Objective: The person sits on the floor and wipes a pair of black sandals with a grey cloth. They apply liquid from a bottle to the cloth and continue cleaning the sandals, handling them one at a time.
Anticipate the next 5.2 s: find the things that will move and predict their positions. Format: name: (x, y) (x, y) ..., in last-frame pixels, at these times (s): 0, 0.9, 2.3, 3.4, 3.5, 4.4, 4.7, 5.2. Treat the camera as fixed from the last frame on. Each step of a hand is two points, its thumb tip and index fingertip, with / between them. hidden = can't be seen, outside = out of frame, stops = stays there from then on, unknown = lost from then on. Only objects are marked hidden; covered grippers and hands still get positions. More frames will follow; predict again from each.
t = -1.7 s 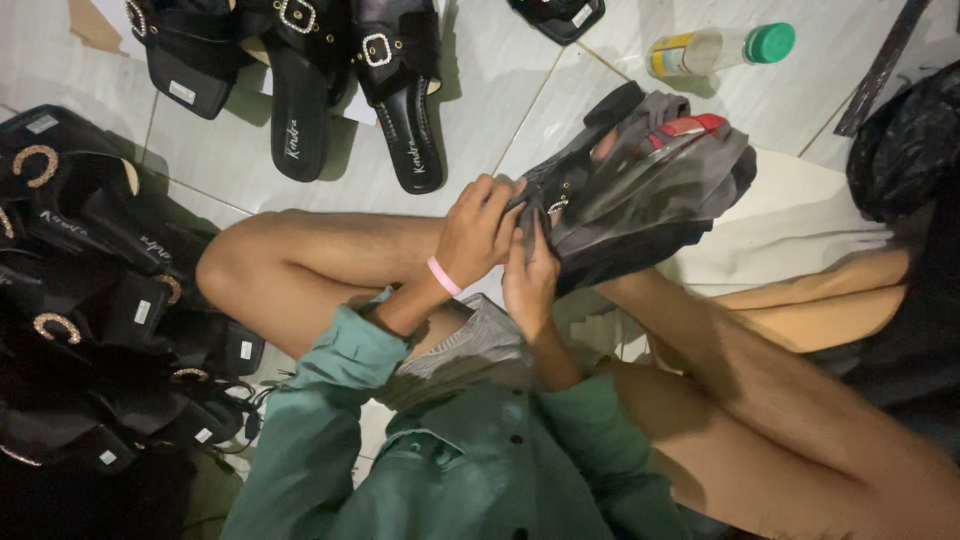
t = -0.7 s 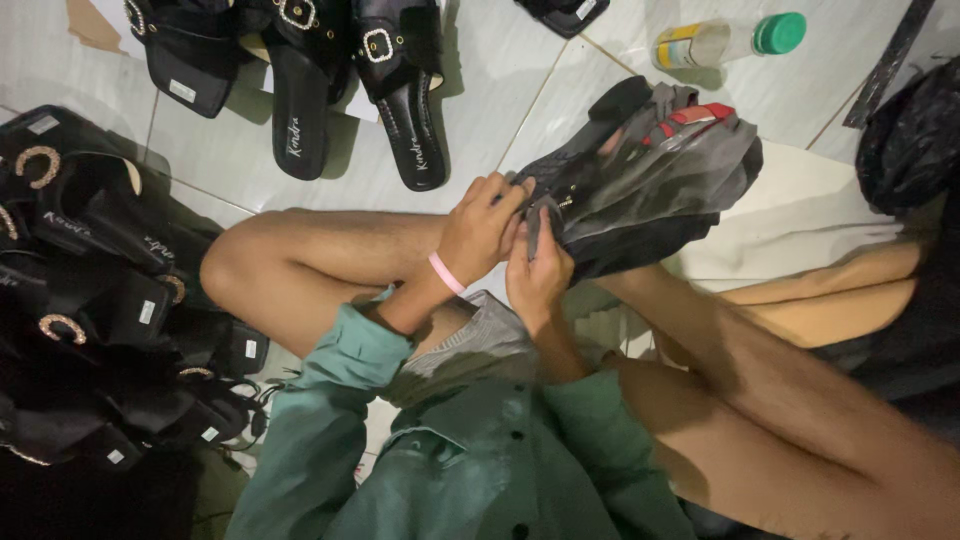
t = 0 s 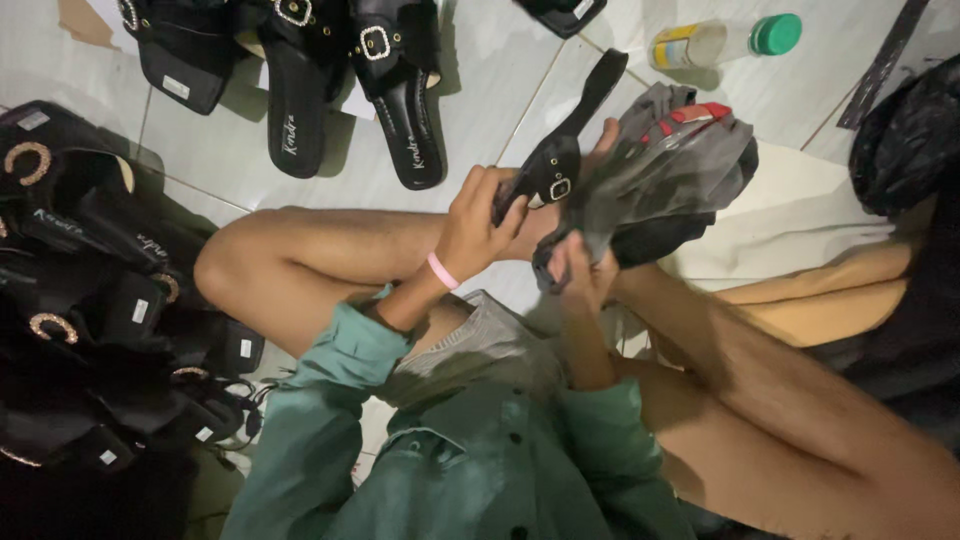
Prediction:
black sandal with square buckle: (561, 143) (565, 140) (549, 122) stops
left hand: (520, 202)/(514, 175) (517, 216)/(522, 158) (486, 181)/(501, 143) (489, 181)/(500, 141) stops
right hand: (567, 250)/(554, 255) (527, 240)/(532, 206) (545, 231)/(532, 200) (549, 224)/(538, 193) (550, 220)/(540, 189) (548, 219)/(538, 199) (552, 217)/(545, 195) (544, 224)/(535, 193)

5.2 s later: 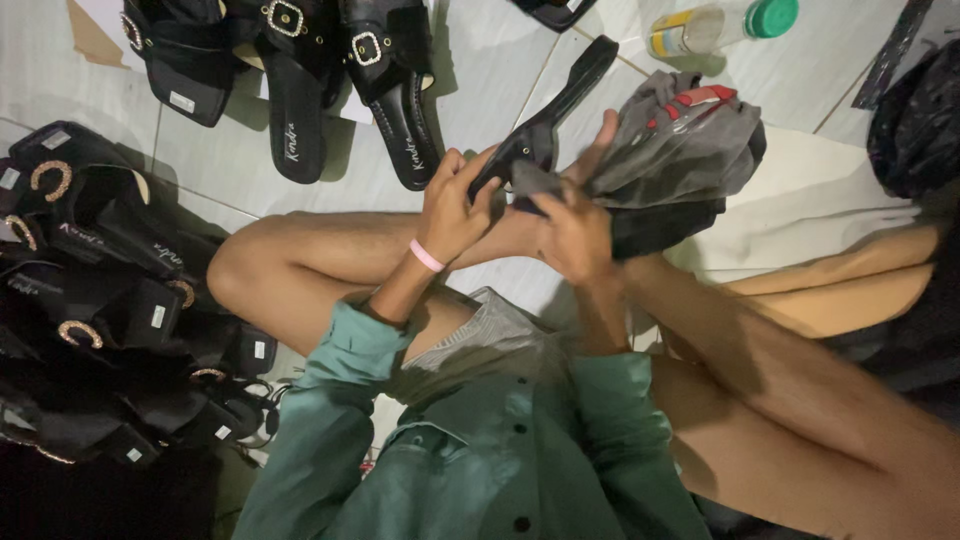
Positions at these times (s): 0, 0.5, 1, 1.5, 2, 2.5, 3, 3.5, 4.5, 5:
grey cloth with red print: (667, 159) (662, 157) (662, 162) (657, 174) (658, 174) (654, 178) (660, 168) (677, 171) (784, 92) (778, 50)
clear bottle with green cap: (722, 29) (722, 29) (722, 29) (722, 29) (722, 29) (722, 29) (722, 29) (722, 29) (722, 29) outside
black sandal with square buckle: (543, 120) (544, 123) (544, 121) (549, 128) (549, 126) (543, 129) (532, 126) (455, 194) (465, 60) (447, 52)
left hand: (491, 183)/(498, 144) (491, 185)/(498, 146) (493, 185)/(494, 148) (497, 193)/(495, 156) (498, 190)/(496, 158) (494, 191)/(494, 157) (490, 187)/(485, 156) (482, 277)/(457, 245) (470, 153)/(420, 98) outside
right hand: (546, 219)/(535, 189) (515, 234)/(517, 196) (522, 231)/(526, 195) (497, 220)/(511, 193) (501, 201)/(515, 175) (489, 213)/(502, 183) (514, 239)/(524, 203) (594, 184)/(584, 196) outside outside

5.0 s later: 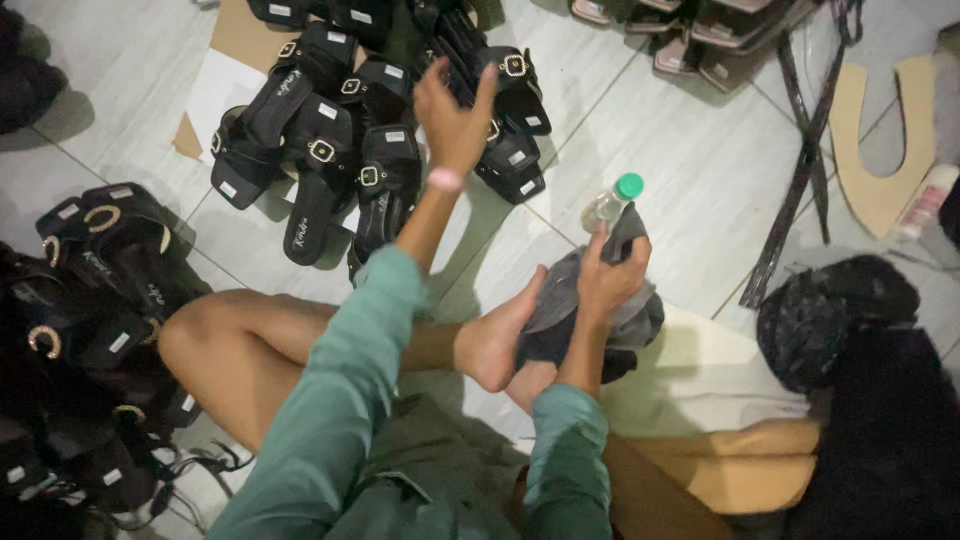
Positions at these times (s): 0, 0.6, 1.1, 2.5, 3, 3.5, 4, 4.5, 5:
grey cloth with red print: (593, 307) (567, 292) (553, 280) (567, 312) (566, 334) (565, 327) (560, 327) (549, 323) (510, 328)
clear bottle with green cap: (612, 201) (631, 197) (609, 195) (565, 239) (550, 269) (515, 321) (475, 334) (450, 332) (422, 317)
black sandal with square buckle: (502, 147) (502, 147) (502, 147) (430, 235) (453, 223) (440, 213) stops
black sandal with square buckle: (424, 109) (424, 109) (424, 109) (420, 187) (449, 184) (442, 176) stops
black sandal with square buckle: (502, 75) (458, 71) (516, 73) (525, 137) stops
left hand: (496, 75)/(442, 59) (504, 95)/(432, 70) (551, 106)/(499, 79) (460, 291)/(408, 202) (460, 255)/(424, 213) (496, 329)/(501, 274) (509, 347)/(511, 319) (481, 359)/(489, 325) (459, 344)/(464, 323)
right hand: (598, 226)/(638, 226) (610, 198)/(685, 205) (613, 197)/(687, 205) (572, 249)/(647, 248) (563, 278)/(631, 269) (517, 317)/(586, 297) (517, 354)/(522, 334) (533, 364)/(519, 350) (472, 410)/(475, 404)

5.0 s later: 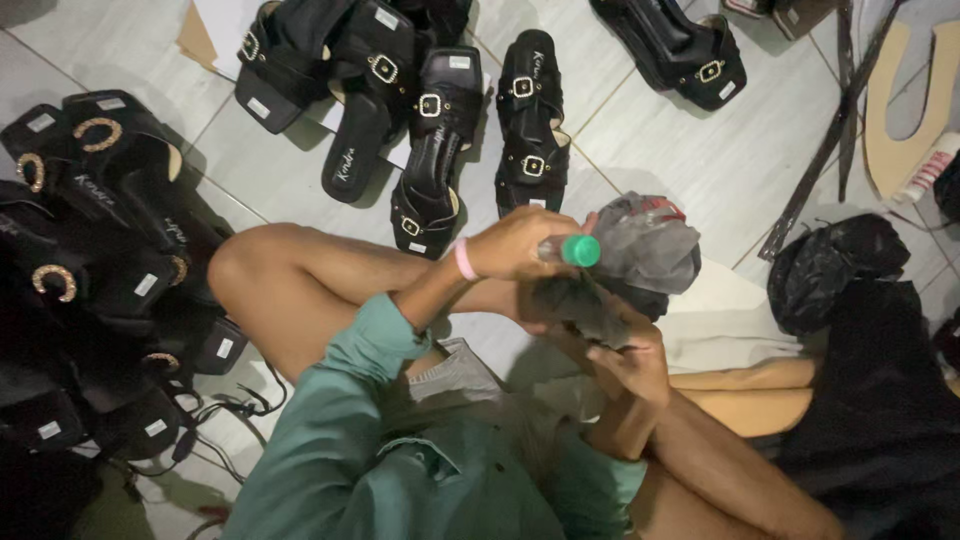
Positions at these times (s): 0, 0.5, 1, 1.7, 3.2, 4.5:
grey cloth with red print: (630, 262) (646, 253) (645, 251) (639, 242) (632, 243) (622, 274)
clear bottle with green cap: (561, 249) (575, 265) (571, 278) (695, 286) (671, 160) (682, 184)
black sandal with square buckle: (531, 127) (531, 127) (531, 127) (531, 127) (520, 109) (477, 259)
black sandal with square buckle: (530, 84) (530, 84) (530, 84) (530, 84) (520, 52) (465, 145)
left hand: (573, 277)/(576, 255) (588, 285)/(599, 263) (584, 297)/(602, 262) (539, 117)/(486, 79) (508, 63)/(485, 29) (443, 159)/(441, 138)
right hand: (583, 343)/(588, 338) (641, 303)/(660, 296) (579, 292)/(606, 278) (721, 293)/(707, 265) (676, 161)/(707, 152) (519, 341)/(547, 312)

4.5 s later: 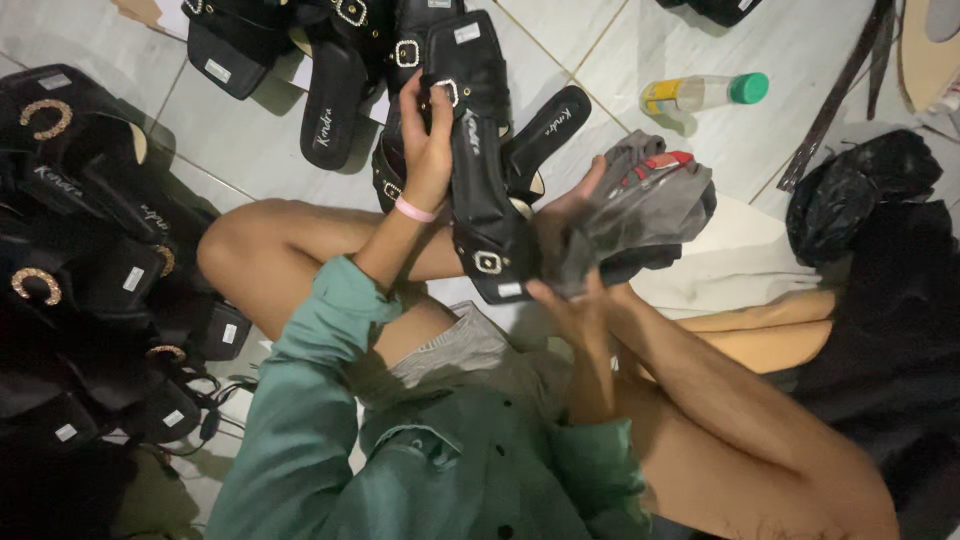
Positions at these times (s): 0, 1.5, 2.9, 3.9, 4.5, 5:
black sandal with square buckle: (486, 202) (491, 185) (493, 182) (503, 181) (512, 171) (471, 155)
black sandal with square buckle: (465, 75) (513, 102) stops
left hand: (442, 92)/(437, 69) (447, 161)/(512, 168) (450, 158)/(509, 178) (467, 164)/(511, 182) (485, 172)/(502, 152) (471, 192)/(470, 154)
right hand: (534, 284)/(560, 253) (521, 283)/(531, 285) (546, 275)/(549, 255) (512, 282)/(509, 276) (546, 262)/(548, 243) (538, 250)/(543, 249)

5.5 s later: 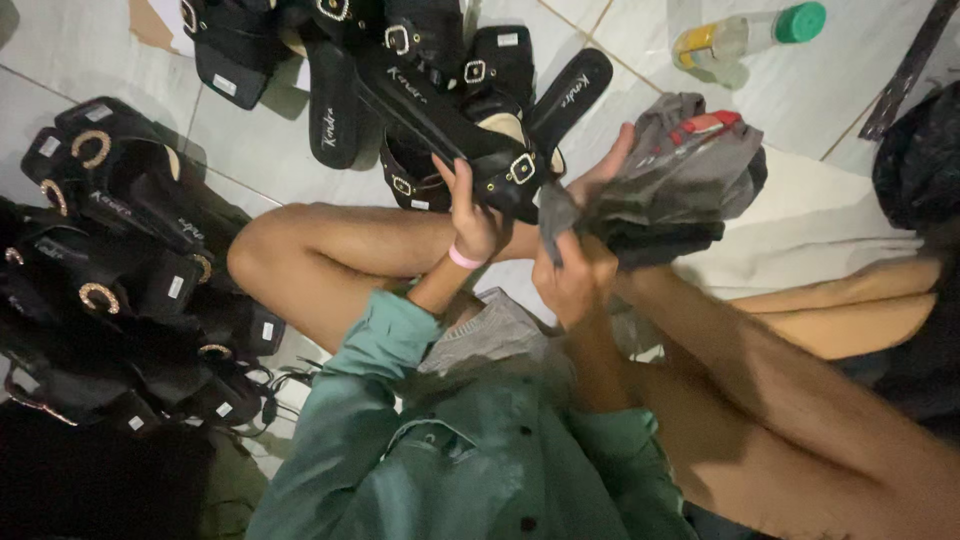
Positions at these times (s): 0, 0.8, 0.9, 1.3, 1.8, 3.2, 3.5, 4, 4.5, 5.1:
left hand: (458, 167)/(451, 135) (448, 164)/(443, 129) (451, 164)/(446, 127) (459, 164)/(451, 128) (454, 165)/(446, 130) (444, 175)/(440, 135) (444, 176)/(443, 134) (422, 165)/(453, 131) (445, 182)/(440, 119) (455, 168)/(453, 124)
right hand: (542, 229)/(545, 210) (537, 238)/(540, 232) (537, 235)/(542, 234) (541, 237)/(546, 236) (555, 218)/(554, 210) (515, 243)/(517, 231) (514, 235)/(515, 223) (537, 233)/(535, 206) (509, 255)/(513, 243) (504, 240)/(509, 234)

